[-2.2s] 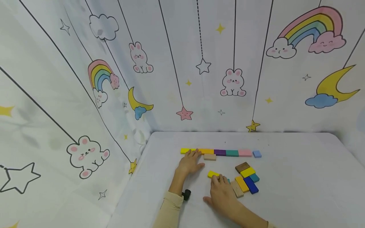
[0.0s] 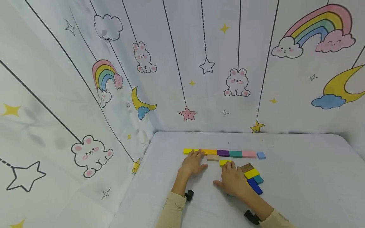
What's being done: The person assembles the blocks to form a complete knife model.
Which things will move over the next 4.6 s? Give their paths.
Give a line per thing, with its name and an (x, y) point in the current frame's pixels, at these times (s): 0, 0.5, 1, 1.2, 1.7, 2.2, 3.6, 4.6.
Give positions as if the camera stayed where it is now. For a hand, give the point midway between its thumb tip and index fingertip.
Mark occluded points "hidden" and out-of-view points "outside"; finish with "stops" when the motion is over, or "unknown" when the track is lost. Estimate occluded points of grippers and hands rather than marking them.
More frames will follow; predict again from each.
right hand: (222, 176) (222, 174) (221, 172) (221, 172) (221, 170) (221, 168) (226, 171) (240, 173)

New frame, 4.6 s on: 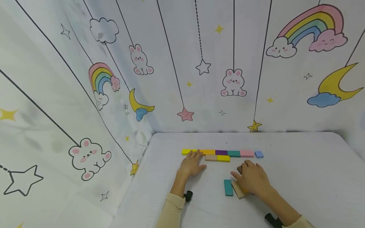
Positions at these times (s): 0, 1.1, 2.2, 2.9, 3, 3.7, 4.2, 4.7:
dark brown wooden block: (241, 168) (242, 166) (239, 161) (237, 160) stops
right hand: (238, 172) (241, 182) (237, 173) (236, 172) stops

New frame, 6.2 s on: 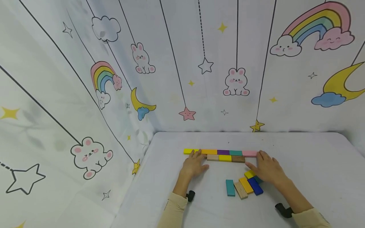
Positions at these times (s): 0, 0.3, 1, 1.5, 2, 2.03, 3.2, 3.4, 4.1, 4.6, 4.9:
small light blue square block: (260, 154) (260, 155) (256, 158) (253, 160) (250, 160) (250, 160) hidden hidden (248, 159) stops
right hand: (254, 160) (255, 160) (254, 164) (250, 164) (247, 163) (247, 163) (239, 161) (240, 159) (242, 167) (243, 181) (247, 186)

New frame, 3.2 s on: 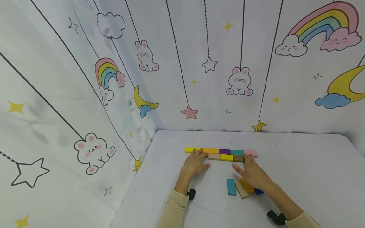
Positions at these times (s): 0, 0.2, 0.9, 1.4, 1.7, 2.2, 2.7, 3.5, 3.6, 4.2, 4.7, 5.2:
yellow rectangular block: (252, 173) (252, 173) (252, 173) (252, 173) (252, 173) (253, 172) (249, 171) (238, 169) (235, 169) (229, 167) (225, 167) (222, 166)
right hand: (241, 161) (242, 159) (244, 167) (245, 181) (249, 186) (251, 187) (246, 185) (236, 183) (234, 183) (228, 181) (224, 181) (221, 179)

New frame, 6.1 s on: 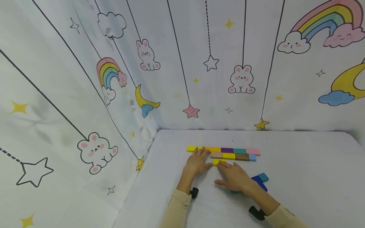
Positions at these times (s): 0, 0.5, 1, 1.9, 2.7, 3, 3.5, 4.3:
teal rectangular block: (234, 191) (234, 191) (234, 191) (234, 191) (234, 191) (234, 191) (234, 191) (228, 181)
right hand: (217, 175) (216, 174) (216, 174) (214, 173) (214, 171) (217, 177) (227, 188) (229, 191)

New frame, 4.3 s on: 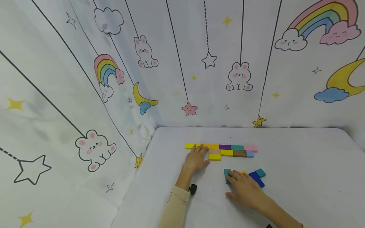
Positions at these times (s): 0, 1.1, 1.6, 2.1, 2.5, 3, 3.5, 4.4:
teal rectangular block: (228, 176) (227, 175) (227, 172) (229, 170) (229, 167) (228, 164) (228, 161) (227, 158)
right hand: (228, 187) (225, 185) (226, 186) (226, 183) (227, 180) (226, 175) (225, 172) (225, 169)

